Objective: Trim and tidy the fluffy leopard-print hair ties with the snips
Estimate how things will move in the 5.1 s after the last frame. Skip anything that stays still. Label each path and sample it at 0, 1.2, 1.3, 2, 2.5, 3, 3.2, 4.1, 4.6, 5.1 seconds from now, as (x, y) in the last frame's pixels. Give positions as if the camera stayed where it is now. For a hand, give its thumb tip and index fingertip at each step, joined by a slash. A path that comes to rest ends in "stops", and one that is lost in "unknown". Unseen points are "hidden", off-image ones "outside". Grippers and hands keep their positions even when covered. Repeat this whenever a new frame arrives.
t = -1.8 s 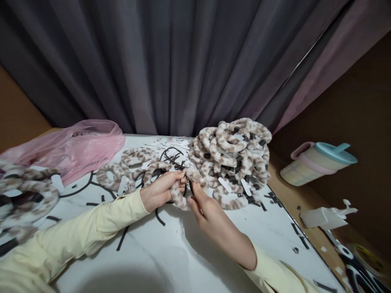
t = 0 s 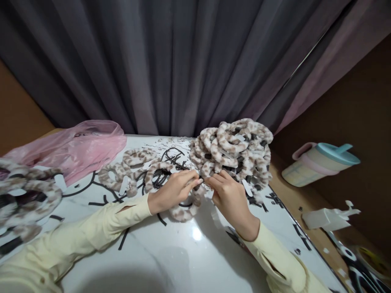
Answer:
fluffy leopard-print hair tie: (188, 200) (191, 186) (191, 186) (188, 187) (193, 189) (194, 196) (191, 196) (190, 185) (186, 198) (187, 199)
left hand: (200, 180)/(197, 185) (201, 167)/(190, 175) (199, 166)/(190, 173) (195, 165)/(189, 171) (203, 177)/(197, 184) (196, 187)/(199, 187) (193, 184)/(200, 184) (195, 177)/(190, 184) (200, 175)/(194, 184) (201, 180)/(198, 179)
right hand: (220, 189)/(207, 189) (198, 188)/(193, 188) (201, 188)/(195, 185) (188, 188)/(184, 182) (195, 185)/(185, 186) (191, 192)/(191, 215) (188, 196)/(186, 212) (194, 193)/(199, 210) (207, 173)/(212, 185) (201, 175)/(203, 186)

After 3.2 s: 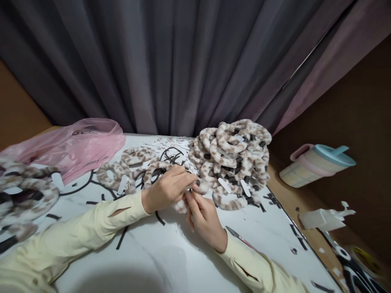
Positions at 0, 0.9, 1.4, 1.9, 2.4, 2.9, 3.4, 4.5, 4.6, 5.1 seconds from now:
fluffy leopard-print hair tie: (189, 195) (189, 185) (185, 198) (186, 199) (183, 193) (188, 188) (194, 191) (189, 191) (189, 192) (186, 202)
left hand: (192, 184)/(199, 183) (194, 177)/(189, 184) (199, 175)/(193, 184) (200, 180)/(197, 179) (191, 166)/(185, 171) (199, 171)/(187, 182) (203, 182)/(196, 186) (188, 177)/(192, 181) (189, 178)/(191, 183) (195, 177)/(190, 186)
right hand: (187, 196)/(185, 212) (193, 193)/(198, 209) (206, 173)/(211, 185) (200, 175)/(202, 186) (193, 199)/(187, 181) (191, 185)/(186, 187) (192, 188)/(187, 190) (190, 193)/(192, 202) (193, 195)/(192, 201) (212, 183)/(202, 185)

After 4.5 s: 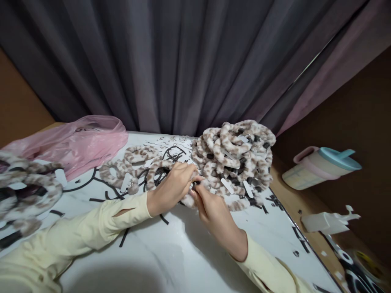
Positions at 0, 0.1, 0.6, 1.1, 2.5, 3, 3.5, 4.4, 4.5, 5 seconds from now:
fluffy leopard-print hair tie: (192, 191) (192, 192) (189, 202) (195, 206) (191, 200) (193, 198) (193, 196) (200, 191) (200, 190) (199, 187)
left hand: (192, 177)/(196, 181) (193, 178)/(195, 183) (199, 177)/(194, 186) (199, 179)/(197, 188) (203, 179)/(201, 180) (200, 184)/(205, 184) (198, 184)/(205, 183) (194, 182)/(204, 186) (193, 182)/(204, 187) (189, 179)/(200, 181)
right hand: (194, 193)/(195, 202) (197, 195)/(195, 201) (216, 184)/(206, 185) (207, 184)/(199, 185) (208, 180)/(203, 185) (202, 178)/(200, 190) (201, 186)/(198, 192) (220, 189)/(211, 189) (220, 190)/(210, 190) (219, 186)/(209, 182)

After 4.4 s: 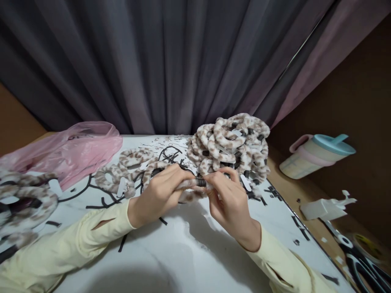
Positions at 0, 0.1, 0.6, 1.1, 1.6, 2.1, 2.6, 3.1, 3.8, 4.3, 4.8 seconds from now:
fluffy leopard-print hair tie: (193, 189) (193, 189) (192, 186) (190, 191) (188, 198) (188, 200) (187, 202) (186, 205) (185, 206) (184, 200) (189, 191)
left hand: (186, 180)/(196, 184) (185, 181)/(196, 185) (181, 179)/(193, 179) (199, 180)/(189, 198) (200, 182)/(181, 194) (198, 180)/(191, 187) (197, 180)/(184, 189) (196, 180)/(190, 186) (195, 180)/(185, 186) (195, 183)/(183, 195) (194, 182)/(193, 186)
right hand: (214, 186)/(203, 186) (213, 187)/(203, 187) (212, 182)/(202, 179) (211, 182)/(198, 179) (214, 185)/(198, 181) (205, 189)/(195, 185) (199, 189)/(192, 182) (201, 186)/(193, 181) (203, 189)/(195, 185) (202, 191)/(192, 181) (205, 187)/(195, 177)

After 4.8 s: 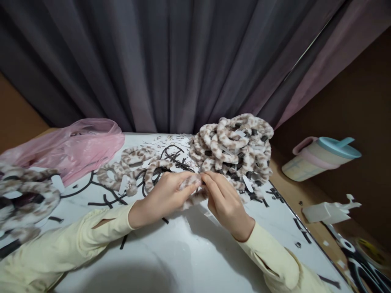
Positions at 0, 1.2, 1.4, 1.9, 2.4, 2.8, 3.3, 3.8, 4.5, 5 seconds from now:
fluffy leopard-print hair tie: (192, 191) (187, 198) (187, 193) (187, 199) (190, 192) (191, 196) (193, 195) (193, 193) (189, 215) (189, 212)
left hand: (197, 182)/(196, 185) (202, 180)/(187, 190) (201, 180)/(197, 186) (200, 176)/(183, 181) (200, 182)/(194, 191) (194, 183)/(195, 188) (196, 190)/(200, 191) (202, 193)/(203, 194) (214, 207)/(214, 210) (203, 208)/(203, 206)
right hand: (208, 187)/(198, 177) (206, 184)/(198, 177) (206, 185)/(198, 179) (203, 187)/(199, 183) (211, 189)/(204, 190) (216, 185)/(207, 190) (203, 184)/(200, 174) (212, 192)/(200, 188) (211, 214)/(206, 191) (211, 213)/(200, 196)

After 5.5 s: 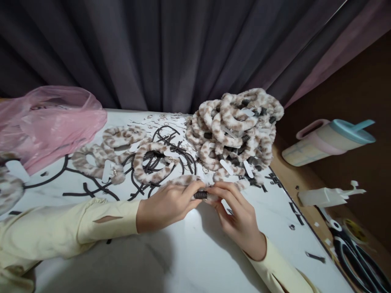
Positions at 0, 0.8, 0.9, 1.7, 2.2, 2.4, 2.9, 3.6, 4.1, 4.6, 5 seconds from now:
fluffy leopard-print hair tie: (191, 190) (195, 188) (194, 188) (193, 189) (184, 201) (183, 202) (183, 202) (182, 202) (183, 207) (183, 215) (184, 217)
left hand: (200, 202)/(205, 188) (202, 203)/(205, 192) (202, 203)/(205, 192) (200, 203)/(204, 192) (209, 198)/(201, 191) (209, 193)/(200, 191) (206, 192)/(199, 191) (209, 191)/(199, 191) (201, 194)/(196, 188) (200, 199)/(202, 190) (199, 179)/(198, 193)
right hand: (218, 200)/(207, 193) (223, 203)/(210, 197) (223, 203)/(210, 197) (222, 206)/(206, 194) (215, 203)/(207, 194) (213, 204)/(210, 197) (214, 205)/(211, 203) (212, 203)/(206, 193) (212, 199)/(208, 183) (204, 204)/(196, 192) (200, 206)/(191, 187)

